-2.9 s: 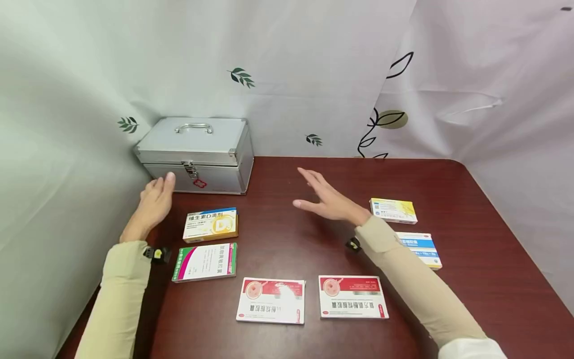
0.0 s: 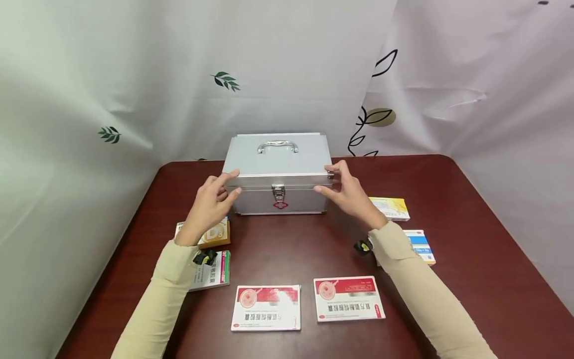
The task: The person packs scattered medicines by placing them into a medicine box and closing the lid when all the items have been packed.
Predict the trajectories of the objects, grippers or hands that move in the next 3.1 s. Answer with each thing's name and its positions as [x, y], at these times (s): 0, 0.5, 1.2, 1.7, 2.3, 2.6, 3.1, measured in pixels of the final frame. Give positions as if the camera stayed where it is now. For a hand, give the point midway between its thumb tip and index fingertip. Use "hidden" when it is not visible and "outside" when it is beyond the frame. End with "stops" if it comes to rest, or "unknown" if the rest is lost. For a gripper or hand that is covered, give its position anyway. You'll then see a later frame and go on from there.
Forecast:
silver metal medicine case: [278, 179] [296, 190] [302, 196] [304, 198] [304, 192] stops
left hand: [234, 182] [250, 198] [247, 203] [218, 165] [214, 123] [221, 125] [225, 122]
right hand: [320, 181] [343, 194] [350, 198] [371, 165] [372, 121] [366, 117] [361, 116]

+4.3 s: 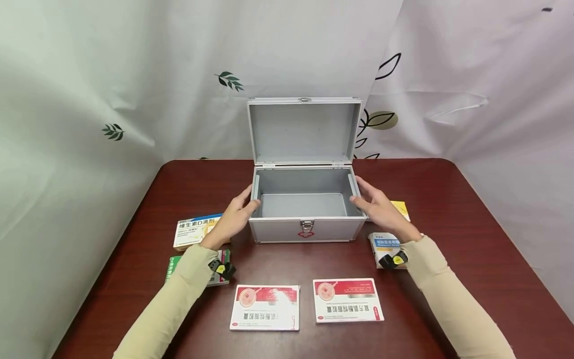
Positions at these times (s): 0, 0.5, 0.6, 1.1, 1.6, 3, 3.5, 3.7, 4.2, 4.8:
small yellow and white medicine box: [396, 209] [396, 209] [396, 209] [382, 209] [382, 209] [377, 179] [349, 180] [331, 182] [301, 193] [286, 200]
right hand: [349, 186] [365, 196] [368, 201] [376, 211] [376, 211] [370, 173] [339, 175] [321, 178] [291, 188] [274, 196]

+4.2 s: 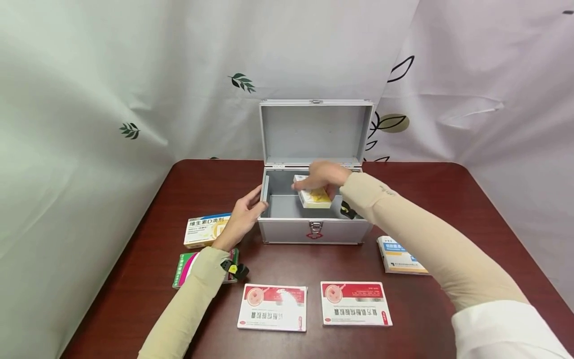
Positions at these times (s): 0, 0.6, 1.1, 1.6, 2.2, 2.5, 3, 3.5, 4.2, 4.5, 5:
small yellow and white medicine box: [312, 193] [296, 201] [288, 208] [285, 210] [281, 209] stops
right hand: [300, 189] [284, 196] [275, 202] [276, 210] [276, 217] [276, 219] [278, 201] [321, 183] [386, 215] [393, 247] [392, 256]

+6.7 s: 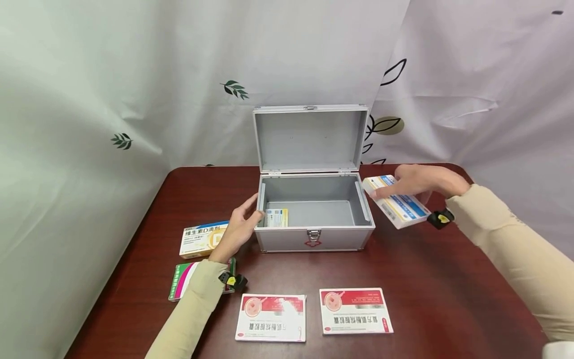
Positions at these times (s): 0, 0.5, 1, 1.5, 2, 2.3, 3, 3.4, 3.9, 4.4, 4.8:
blue and white medicine box: [396, 201] [368, 195] [333, 201] [313, 211] [308, 214] [302, 215] stops
right hand: [386, 197] [356, 189] [318, 197] [300, 205] [296, 209] [294, 212] [297, 219] [297, 215] [312, 196] [329, 217] [335, 282]

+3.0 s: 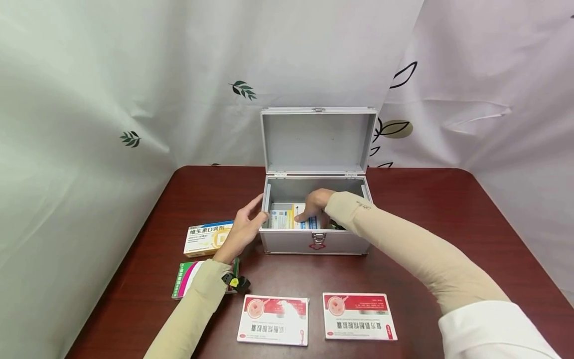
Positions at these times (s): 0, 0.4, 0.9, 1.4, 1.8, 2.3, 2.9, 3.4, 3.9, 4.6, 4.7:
red and white medicine box: [360, 316] [360, 316] [360, 316] [360, 316] [360, 316] [360, 316] [358, 316] [360, 281] [353, 226] [343, 203] [343, 206]
right hand: [302, 221] [302, 217] [318, 198] [336, 220] [340, 287] [347, 327] [343, 328] [346, 284] [339, 220] [329, 198] [329, 199]

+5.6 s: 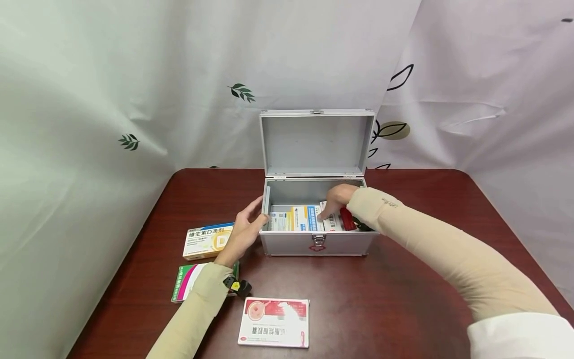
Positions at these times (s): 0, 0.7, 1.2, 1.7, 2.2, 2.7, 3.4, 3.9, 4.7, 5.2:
left hand: [261, 206] [262, 206] [260, 207] [261, 208] [262, 209] [261, 209] [261, 208] [261, 209] [260, 212] [263, 274]
right hand: [325, 213] [322, 219] [326, 224] [330, 226] [327, 217] [312, 196] [360, 184] [358, 193] [364, 195] [364, 195]

